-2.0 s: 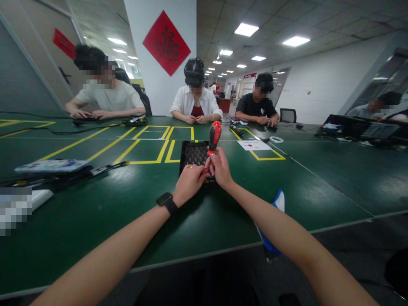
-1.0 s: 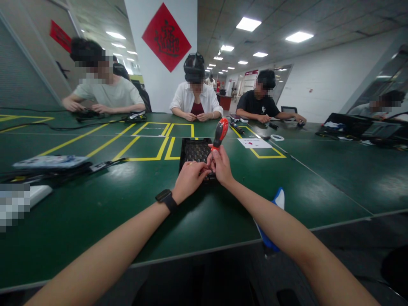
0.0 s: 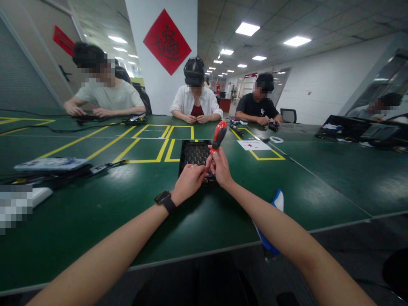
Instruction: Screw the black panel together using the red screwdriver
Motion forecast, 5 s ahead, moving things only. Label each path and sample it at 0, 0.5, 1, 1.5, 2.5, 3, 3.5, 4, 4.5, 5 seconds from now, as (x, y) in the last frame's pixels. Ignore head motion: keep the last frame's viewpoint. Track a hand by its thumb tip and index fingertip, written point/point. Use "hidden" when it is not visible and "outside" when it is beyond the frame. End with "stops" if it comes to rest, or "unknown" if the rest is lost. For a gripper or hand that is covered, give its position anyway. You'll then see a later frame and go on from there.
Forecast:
right hand: (215, 152)/(210, 148) (214, 152)/(210, 148) (214, 154)/(211, 148) (214, 153)/(209, 148) (217, 152)/(211, 151) (210, 155)/(214, 152) (207, 157)/(214, 153) (212, 154)/(208, 152) stops

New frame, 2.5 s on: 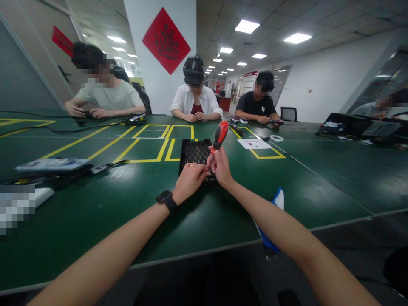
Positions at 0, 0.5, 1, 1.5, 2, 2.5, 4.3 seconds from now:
red and black screwdriver: (217, 144) (214, 144) (213, 146) (214, 145) (215, 146) (217, 146) (163, 155)
left hand: (209, 173)/(206, 175) (208, 173)/(207, 174) (210, 174)/(207, 175) (207, 172)/(207, 174) (210, 174)/(206, 174) (205, 171)/(207, 170) (167, 161)/(173, 170)
right hand: (217, 151)/(210, 150) (210, 154)/(214, 151) (206, 156)/(214, 152) (212, 153)/(208, 151) (209, 155)/(211, 153) (211, 154)/(212, 151) (234, 149)/(233, 150)

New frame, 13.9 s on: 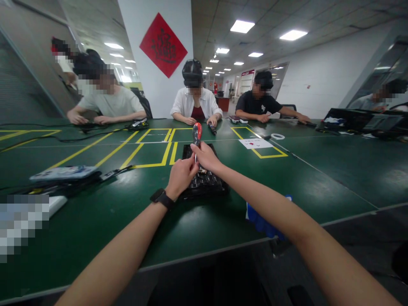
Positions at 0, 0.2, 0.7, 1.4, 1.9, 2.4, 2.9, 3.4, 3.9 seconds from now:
red and black screwdriver: (197, 141) (211, 150) (229, 162) stops
small wooden brush: (201, 171) (201, 171) (201, 171) (200, 166) (223, 150) (200, 183) stops
left hand: (197, 162)/(194, 170) (190, 161)/(191, 163) (185, 165)/(187, 158) (187, 165)/(190, 160) (186, 165)/(189, 159) (183, 163)/(185, 158) stops

